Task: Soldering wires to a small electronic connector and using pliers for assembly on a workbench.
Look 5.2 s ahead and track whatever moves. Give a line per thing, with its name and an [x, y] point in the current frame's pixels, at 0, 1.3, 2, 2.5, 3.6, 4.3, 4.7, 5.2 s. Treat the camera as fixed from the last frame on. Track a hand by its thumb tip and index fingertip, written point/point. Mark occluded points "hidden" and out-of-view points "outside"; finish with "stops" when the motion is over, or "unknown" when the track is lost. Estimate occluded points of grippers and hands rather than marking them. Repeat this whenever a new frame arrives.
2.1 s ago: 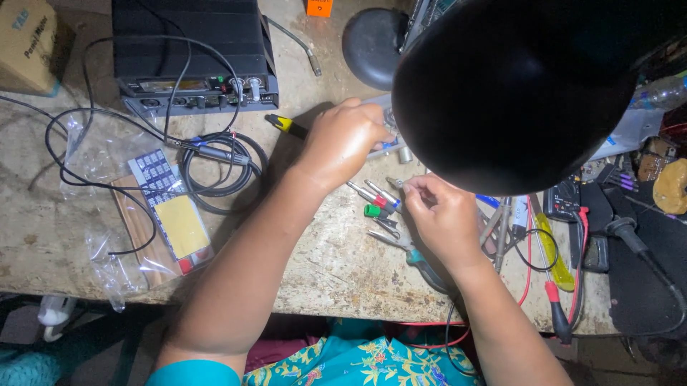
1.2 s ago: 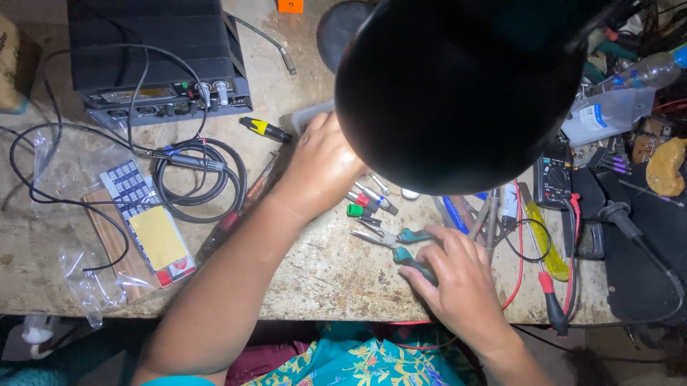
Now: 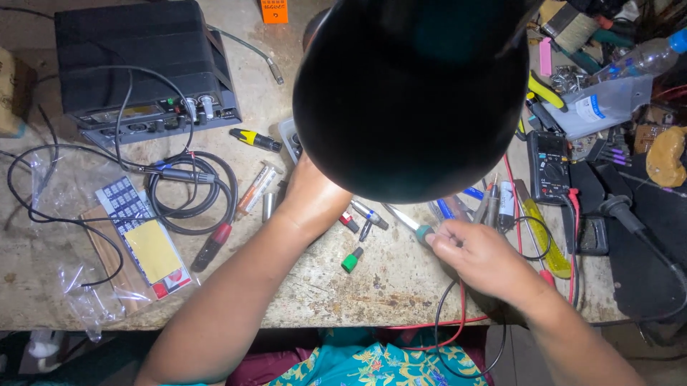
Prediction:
teal-handled needle-nose pliers: [423, 232] [409, 230] [401, 230] [396, 222] [380, 215] [386, 224] [413, 230] [413, 230]
jack plug with blue ring: [369, 214] [369, 214] [369, 214] [369, 214] [369, 214] [369, 214] [358, 166] [361, 165]
left hand: [377, 143]/[365, 108] [359, 150]/[358, 111] [342, 165]/[376, 126] [331, 156]/[341, 125] [333, 158]/[350, 144] [343, 150]/[350, 144] [344, 152]/[349, 145] [354, 154]/[355, 143]
right hand: [434, 239]/[446, 259] [408, 252]/[426, 259] [398, 250]/[416, 254] [392, 241]/[408, 244] [378, 228]/[395, 238] [394, 236]/[413, 242] [356, 172]/[367, 176] [356, 169]/[364, 171]

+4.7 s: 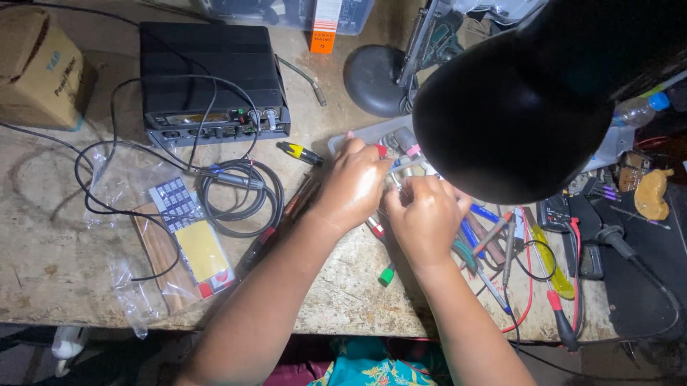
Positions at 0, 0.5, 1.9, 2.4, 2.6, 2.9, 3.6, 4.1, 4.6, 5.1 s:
soldering iron: [617, 242] [617, 242] [617, 242] [617, 242] [592, 243] [568, 244] [482, 246] [477, 247] [472, 244] [470, 243]
jack plug with blue ring: [395, 184] [396, 184] [419, 229] stops
left hand: [387, 171]/[390, 164] [395, 173]/[396, 163] [404, 206]/[392, 173] [395, 206]/[384, 224] [393, 212]/[386, 222] [390, 211]/[383, 223] [373, 218]/[375, 233] [384, 214]/[376, 221] stops
right hand: [394, 190]/[404, 193] [394, 186]/[401, 189] [597, 296]/[598, 292] [639, 277]/[623, 266] unknown

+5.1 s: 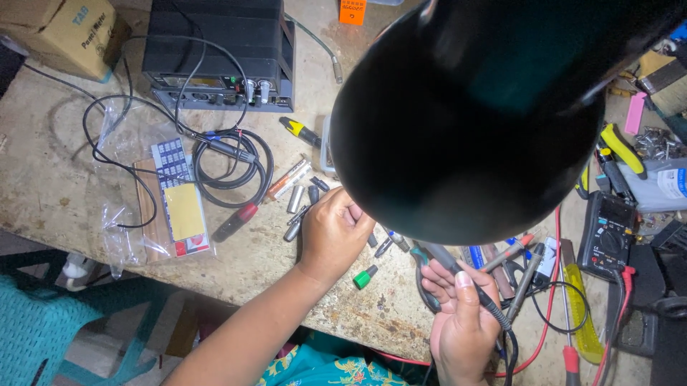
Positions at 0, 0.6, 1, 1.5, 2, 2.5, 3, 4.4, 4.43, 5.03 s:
soldering iron: [451, 265] [447, 263] [444, 260] [440, 259] [440, 257] [440, 257] [445, 255] outside outside hidden
short piece of solder wire: hidden hidden [370, 204] [371, 205] [371, 204] [370, 203] [369, 203] [290, 246] [289, 247] [290, 263]
left hand: [370, 206]/[355, 221] [373, 203]/[360, 216] [367, 206]/[366, 206] [368, 205]/[368, 205] [367, 206]/[366, 206] [367, 205]/[365, 205] [364, 205]/[364, 206] [284, 248]/[287, 245] [285, 250]/[288, 245] [296, 262]/[295, 256]
right hand: [465, 278]/[457, 265] [464, 278]/[457, 265] [463, 278]/[457, 265] [458, 280]/[456, 265] [460, 279]/[455, 264] [457, 277]/[455, 262] [468, 280]/[465, 264] outside outside unknown

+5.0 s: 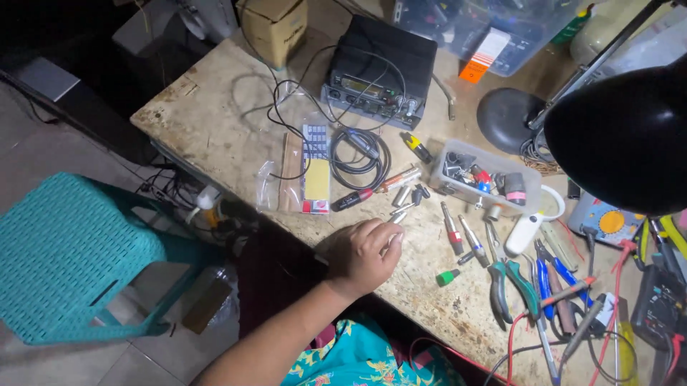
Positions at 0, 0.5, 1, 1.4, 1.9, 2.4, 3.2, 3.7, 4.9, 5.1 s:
thin black cable: [278, 114] [278, 114] [278, 114] [278, 114] [278, 114] [278, 114] [319, 41] [256, 10] [344, 16] [366, 18]
short piece of solder wire: [396, 234] [372, 215] [386, 224] [384, 224] [389, 228] hidden hidden hidden hidden hidden
left hand: [402, 234]/[402, 230] [372, 218]/[378, 210] [386, 226]/[391, 218] [382, 227]/[387, 218] [391, 228]/[393, 223] [379, 166]/[375, 156] [322, 23]/[324, 23] outside unknown

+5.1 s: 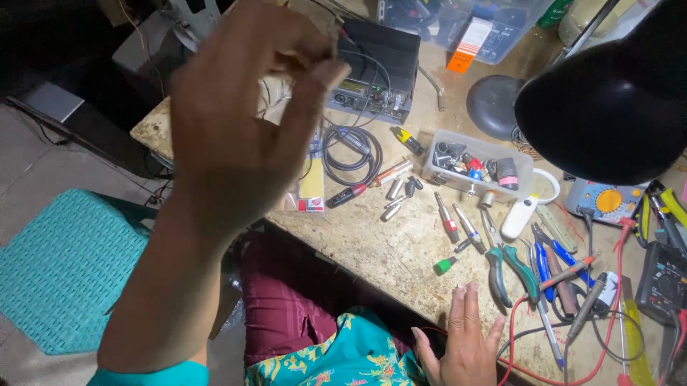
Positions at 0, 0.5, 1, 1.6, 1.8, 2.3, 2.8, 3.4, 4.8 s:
teal-handled needle-nose pliers: [499, 255] [499, 255] [499, 255] [499, 255] [499, 255] [499, 255] [499, 255] [499, 255] [551, 252]
thin black cable: [341, 34] [366, 59] [301, 76] [303, 24] [271, 74] [289, 66] [272, 93] stops
left hand: [332, 60]/[318, 58] [351, 76]/[344, 78] [286, 42]/[278, 33] [285, 30]/[299, 19] [259, 29]/[274, 12] [289, 50]/[288, 39] [374, 123]/[378, 117] [398, 212]/[393, 202] [409, 213]/[408, 202]
right hand: [413, 332]/[456, 290] [415, 331]/[450, 291] [411, 330]/[451, 288] [416, 331]/[453, 288] [415, 332]/[460, 288] [416, 332]/[455, 288] [419, 334]/[454, 288] [416, 333]/[448, 288] [470, 263]/[472, 250]

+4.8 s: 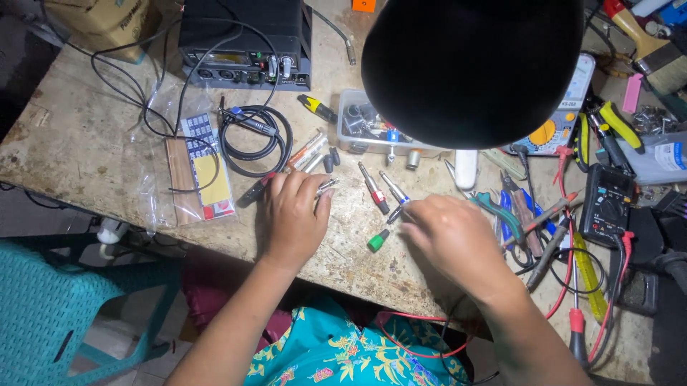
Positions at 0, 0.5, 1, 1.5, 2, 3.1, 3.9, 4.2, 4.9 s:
jack plug with red ring: [374, 189] [374, 189] [374, 189] [374, 189] [374, 189] [376, 190] [366, 207] stops
green and black connector boot: [378, 240] [378, 240] [378, 240] [379, 239] [349, 215] hidden [338, 188] stops
small black connector insert: [394, 216] [398, 213] [402, 211] [406, 209] [404, 218] hidden hidden hidden hidden
left hand: [330, 191]/[326, 180] [333, 190]/[330, 182] [337, 188]/[333, 180] [391, 241]/[377, 222] [359, 220]/[350, 206] [361, 200]/[356, 183] [365, 199]/[368, 191] [361, 197]/[359, 186] [366, 203]/[363, 194]
right hand: [406, 229]/[408, 215] [394, 228]/[396, 221] [427, 191]/[428, 186] [401, 221]/[406, 210] [404, 224]/[407, 215] [382, 208]/[390, 201] [373, 223]/[365, 218] [372, 218]/[371, 204] [379, 222]/[378, 215]

